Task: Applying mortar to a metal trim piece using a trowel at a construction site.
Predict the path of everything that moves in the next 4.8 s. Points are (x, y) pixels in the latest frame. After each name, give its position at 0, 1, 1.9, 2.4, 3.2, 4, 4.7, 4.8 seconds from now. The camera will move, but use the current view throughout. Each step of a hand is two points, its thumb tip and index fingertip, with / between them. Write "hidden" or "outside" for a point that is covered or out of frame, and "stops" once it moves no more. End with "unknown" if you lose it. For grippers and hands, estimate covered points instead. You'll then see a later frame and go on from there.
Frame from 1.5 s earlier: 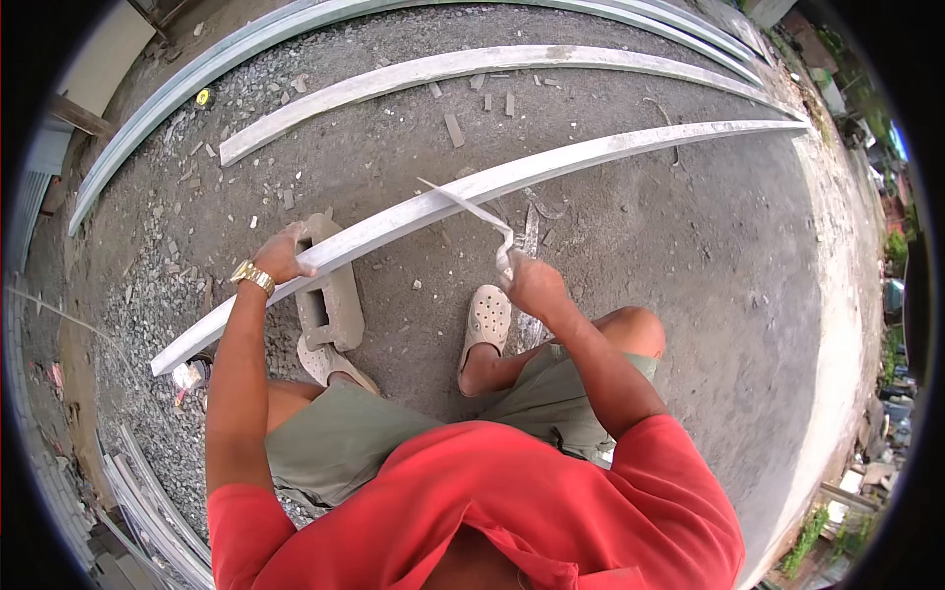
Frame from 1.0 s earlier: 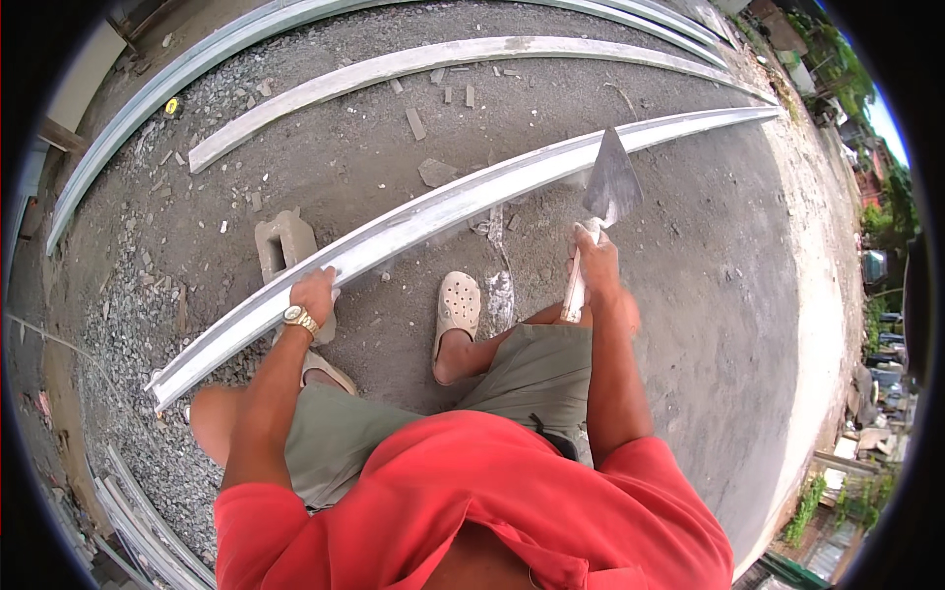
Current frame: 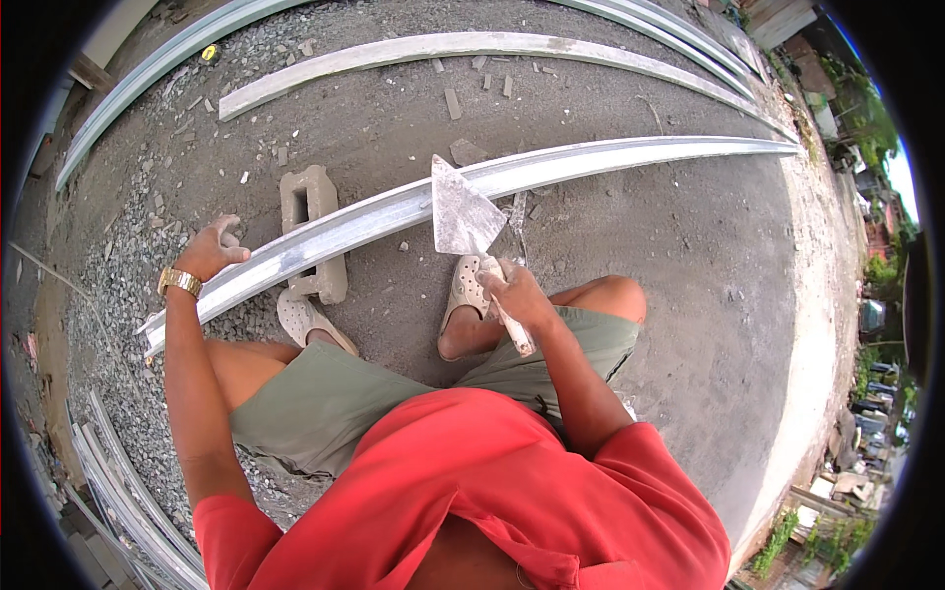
long silver metal channel: (461, 187) (564, 163) (424, 199) (402, 199) (371, 209) (413, 197) (377, 188) (370, 195)
pointed trowel with pale handle: (477, 243) (605, 227) (614, 231) (537, 195) (488, 170) (531, 189) (525, 187) (508, 194)
left hand: (246, 259)/(237, 222) (423, 235)/(422, 186) (399, 239)/(393, 192) (296, 289)/(280, 237) (250, 282)/(235, 235) (249, 292)/(249, 266) (244, 243)/(243, 233) (244, 257)/(242, 239)
right hand: (481, 278)/(486, 283) (615, 246)/(595, 241) (631, 251)/(611, 239) (543, 219)/(541, 227) (489, 195)/(486, 200) (531, 215)/(524, 227) (502, 228)/(512, 223) (499, 220)/(499, 225)

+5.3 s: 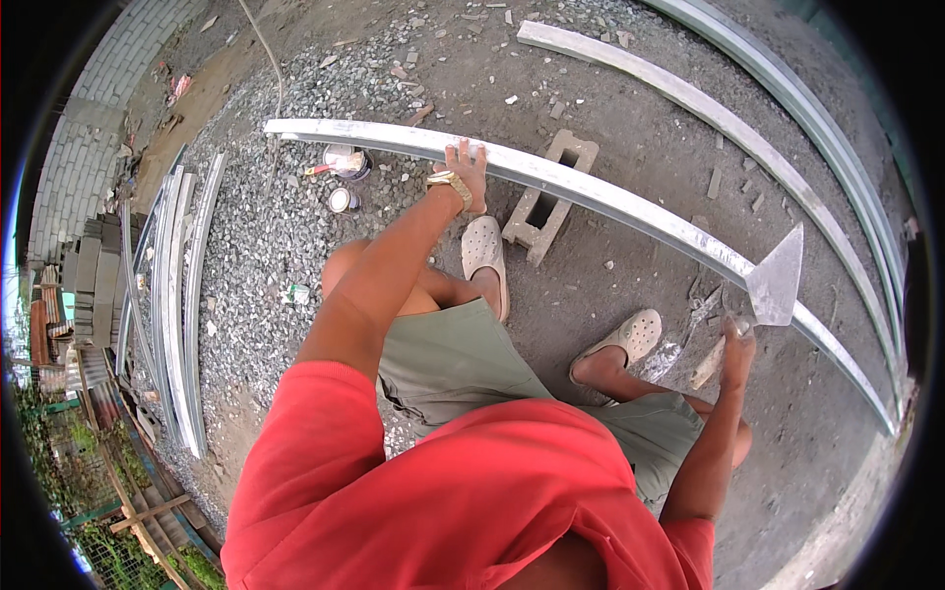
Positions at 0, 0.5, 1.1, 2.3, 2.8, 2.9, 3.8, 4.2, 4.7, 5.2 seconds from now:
long silver metal channel: (628, 208) (626, 201) (591, 196) (638, 215) (649, 220) (654, 222) (611, 203) (600, 194) stops
pointed trowel with pale handle: (760, 307) (717, 275) (674, 237) (599, 226) (638, 244) (614, 241) (556, 200) (515, 181) (581, 203) (623, 236)
left hand: (474, 205)/(477, 146) (414, 186)/(413, 147) (432, 183)/(424, 157) (402, 180)/(399, 140) (401, 176)/(397, 139) (403, 176)/(398, 141) (406, 177)/(406, 141) (405, 158)/(409, 128) (401, 154)/(407, 131) (400, 153)/(405, 131)
right hand: (729, 321)/(730, 320) (700, 312)/(709, 315) (667, 260)/(665, 271) (603, 258)/(622, 260) (632, 276)/(648, 284) (615, 269)/(632, 276) (561, 230)/(580, 235) (519, 209)/(544, 210) (580, 238)/(600, 240) (616, 260)/(638, 259)

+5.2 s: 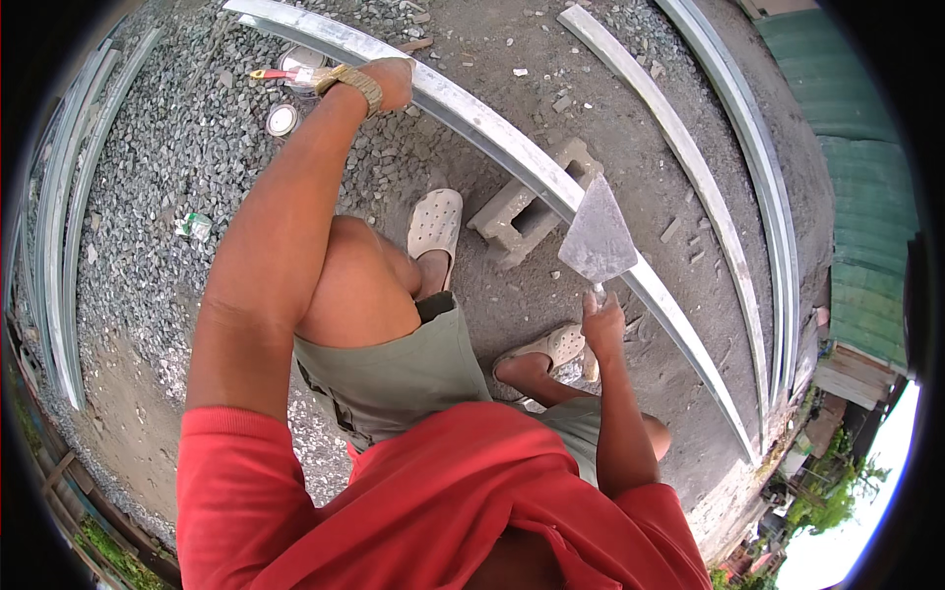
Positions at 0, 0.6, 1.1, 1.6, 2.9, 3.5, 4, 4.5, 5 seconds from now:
pointed trowel with pale handle: (596, 265) (595, 255) (502, 162) (559, 254) (519, 200) (480, 183) (656, 334) (568, 191) (532, 149)
left hand: (396, 90)/(408, 64) (398, 89)/(406, 72) (394, 93)/(405, 73) (393, 87)/(401, 71) (342, 68)/(321, 36) (335, 68)/(322, 39) (408, 112)/(449, 85) (401, 94)/(410, 66) (363, 88)/(361, 55)
right hand: (585, 289)/(600, 290) (588, 282)/(605, 276) (508, 196)/(530, 197) (559, 288)/(575, 282) (529, 232)/(552, 222) (495, 213)/(512, 221) (646, 359)/(637, 376) (559, 202)/(566, 229) (522, 165)/(531, 192)

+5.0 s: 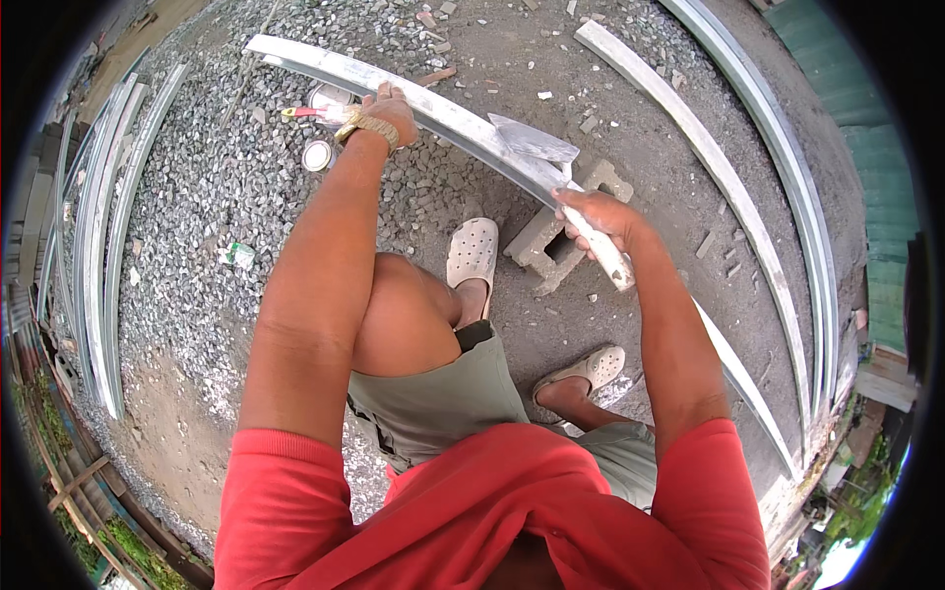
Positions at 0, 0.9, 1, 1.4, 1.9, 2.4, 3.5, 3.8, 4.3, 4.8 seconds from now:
long silver metal channel: (628, 240) (645, 267) (647, 267) (638, 257) (615, 238) (632, 253) (659, 279) (652, 270) stops
pointed trowel with pale handle: (561, 177) (727, 370) (736, 383) (705, 291) (543, 136) (645, 232) (617, 333) (644, 346) (641, 342) (648, 348)
left hand: (395, 122)/(390, 88) (486, 149)/(503, 140) (511, 171)/(527, 161) (438, 128)/(451, 107) (388, 121)/(380, 80) (453, 150)/(481, 113) (485, 190)/(502, 145) (517, 165)/(525, 113) (494, 139)/(492, 87) (510, 136)/(514, 88)
right hand: (553, 193)/(563, 219) (714, 391)/(715, 411) (718, 412)/(722, 425) (704, 339)/(709, 341) (547, 179)/(562, 179) (649, 263)/(657, 264) (619, 363)/(631, 362) (637, 370)/(645, 374) stops

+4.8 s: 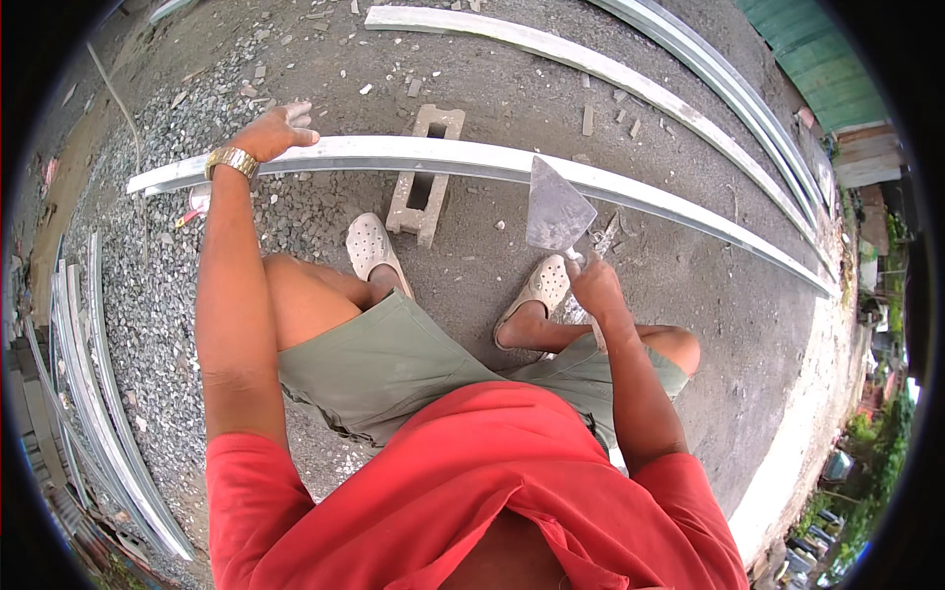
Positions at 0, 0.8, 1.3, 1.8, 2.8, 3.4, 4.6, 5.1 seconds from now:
long silver metal channel: (517, 164) (517, 164) (517, 164) (517, 164) (650, 219) (590, 163) (566, 153) (566, 153)
pointed trowel with pale handle: (564, 237) (541, 245) (655, 244) (675, 254) (699, 246) (695, 233) (561, 183) (616, 198)
left hand: (309, 142)/(302, 107) (359, 134)/(356, 97) (352, 136)/(351, 103) (383, 126)/(388, 93) (493, 214)/(510, 171) (484, 191)/(503, 144) (343, 154)/(334, 112) (363, 146)/(361, 101)
right hand: (566, 261)/(582, 262) (564, 269)/(576, 271) (652, 267)/(654, 276) (665, 273)/(666, 284) (688, 243)/(669, 247) (675, 239)/(668, 246) (535, 202)/(541, 206) (595, 211)/(599, 215)

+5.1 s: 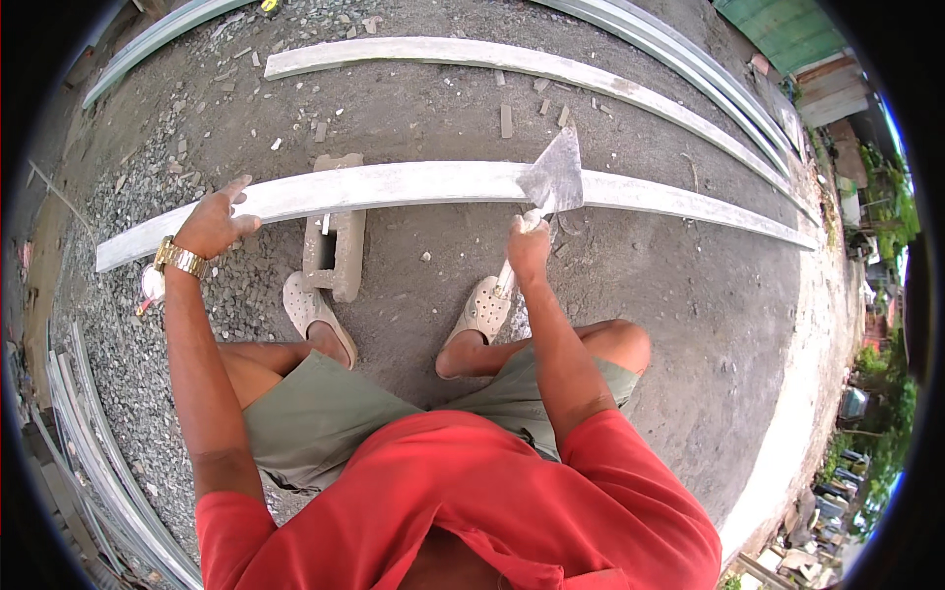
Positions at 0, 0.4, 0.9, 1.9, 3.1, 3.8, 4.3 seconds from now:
pointed trowel with pale handle: (543, 199) (596, 201) (595, 198) (575, 192) (549, 194) (485, 186) (545, 189)
left hand: (251, 227)/(244, 179) (247, 232)/(240, 184) (247, 227)/(241, 174) (244, 222)/(239, 170) (257, 214)/(251, 164) (274, 202)/(272, 149) (260, 212)/(254, 162)
right hand: (521, 219)/(529, 222) (561, 207)/(560, 214) (564, 202)/(562, 206) (540, 198)/(540, 204) (510, 208)/(519, 211) (469, 213)/(484, 214) (519, 210)/(530, 213)

